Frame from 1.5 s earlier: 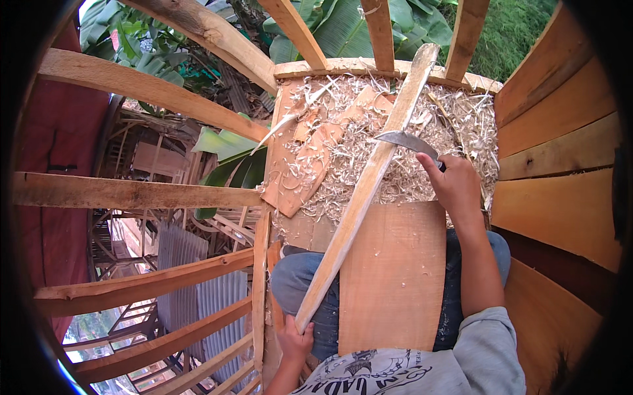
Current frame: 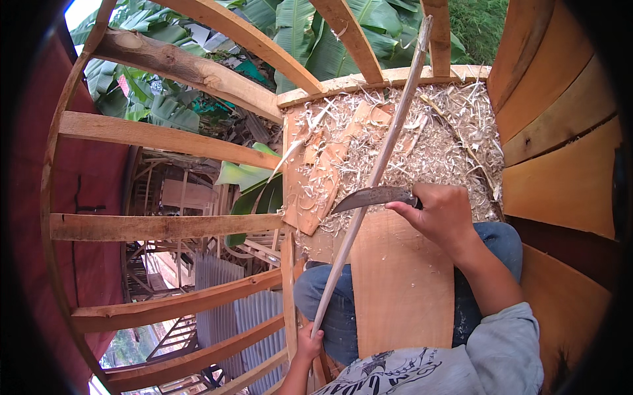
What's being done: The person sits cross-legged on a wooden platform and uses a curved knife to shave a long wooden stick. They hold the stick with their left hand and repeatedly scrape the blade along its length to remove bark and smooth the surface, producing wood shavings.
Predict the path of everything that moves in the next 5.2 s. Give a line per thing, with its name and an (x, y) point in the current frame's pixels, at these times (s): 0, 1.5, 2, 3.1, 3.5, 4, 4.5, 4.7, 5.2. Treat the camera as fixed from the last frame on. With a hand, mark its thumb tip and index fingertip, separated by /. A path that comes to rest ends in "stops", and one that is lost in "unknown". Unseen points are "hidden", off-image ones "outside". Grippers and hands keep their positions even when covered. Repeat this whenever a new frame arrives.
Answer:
long wooden stick: (375, 181) (361, 174) (357, 185) (357, 182) (362, 180) (361, 176) (371, 181) (377, 180) (376, 184)
curved knife: (386, 196) (400, 181) (366, 212) (361, 214) (374, 190) (412, 161) (381, 181) (388, 179) (432, 118)
left hand: (323, 331)/(322, 332) (322, 327)/(322, 329) (318, 329)/(320, 333) (311, 324)/(316, 335) stops
right hand: (387, 212)/(423, 211) (406, 194)/(434, 200) (369, 224)/(408, 215) (366, 227)/(401, 219) (377, 201)/(415, 197) (418, 175)/(438, 184) (385, 194)/(423, 191) (387, 192)/(425, 191) (426, 143)/(441, 158)

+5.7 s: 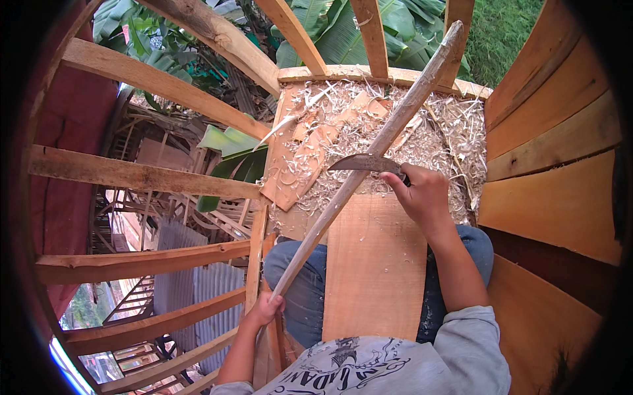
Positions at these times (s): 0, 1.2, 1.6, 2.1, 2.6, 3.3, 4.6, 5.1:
long wooden stick: (363, 168) (354, 163) (350, 158) (353, 159) (350, 158) (352, 155) (353, 154) (359, 160)
curved knife: (377, 164) (386, 156) (380, 156) (387, 157) (373, 176) (424, 123) (407, 135) (395, 155)
right hand: (380, 179)/(405, 186) (384, 174)/(401, 183) (377, 185)/(393, 190) (387, 178)/(400, 185) (377, 195)/(394, 198) (414, 155)/(414, 174) (403, 160)/(411, 174) (393, 168)/(416, 177)

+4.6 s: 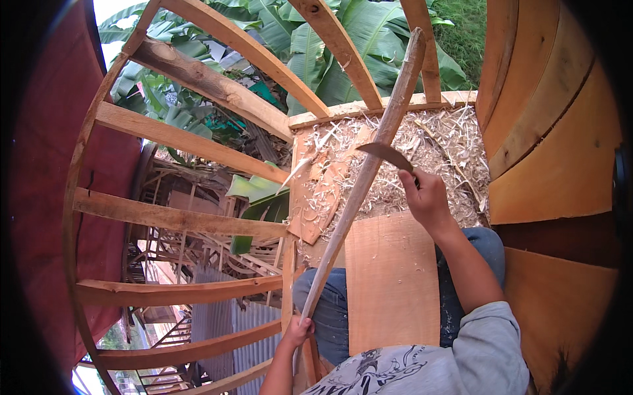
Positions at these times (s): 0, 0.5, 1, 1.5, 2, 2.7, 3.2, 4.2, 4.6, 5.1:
long wooden stick: (363, 184) (369, 188) (369, 187) (364, 184) (372, 187) (383, 185) (381, 190) (361, 202) (348, 213) (352, 201)
curved knife: (395, 157) (388, 177) (379, 187) (368, 204) (353, 239) (363, 220) (395, 157) (383, 193) (358, 228) (354, 222)
left hand: (308, 318)/(311, 332) (311, 318)/(312, 332) (311, 318)/(310, 331) (311, 319)/(310, 332) (311, 318)/(309, 332) (320, 316)/(316, 328) (322, 317)/(317, 329) (317, 310)/(321, 330) stops
right hand: (393, 180)/(407, 190) (387, 188)/(412, 192) (379, 205)/(399, 206) (379, 213)/(396, 211) (369, 229)/(387, 222) (377, 216)/(391, 215) (402, 180)/(411, 191) (385, 203)/(404, 210) (363, 238)/(387, 232) (361, 228)/(388, 227)

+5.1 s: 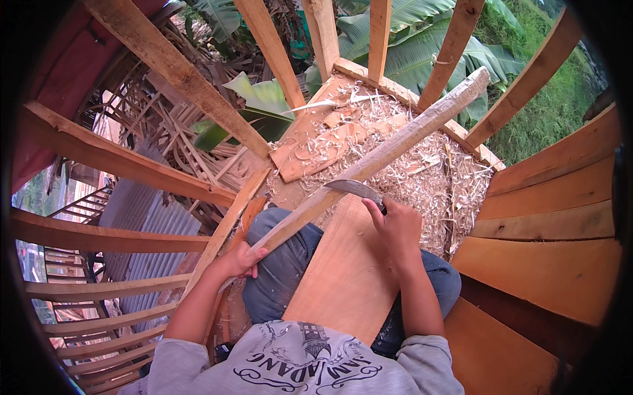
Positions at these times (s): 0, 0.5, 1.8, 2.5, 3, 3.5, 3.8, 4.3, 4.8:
long wooden stick: (362, 170) (368, 170) (355, 167) (362, 168) (360, 168) (328, 154) (359, 161) (361, 161) (364, 175)
curved knife: (362, 191) (366, 187) (364, 181) (338, 199) (420, 166) (371, 173) (390, 177) (448, 163) (387, 172)
right hand: (367, 201)/(387, 215) (373, 196)/(390, 210) (368, 192)/(391, 205) (348, 208)/(372, 216) (416, 179)/(422, 198) (378, 184)/(394, 201) (389, 182)/(400, 200) (441, 176)/(437, 199) (384, 186)/(403, 202)

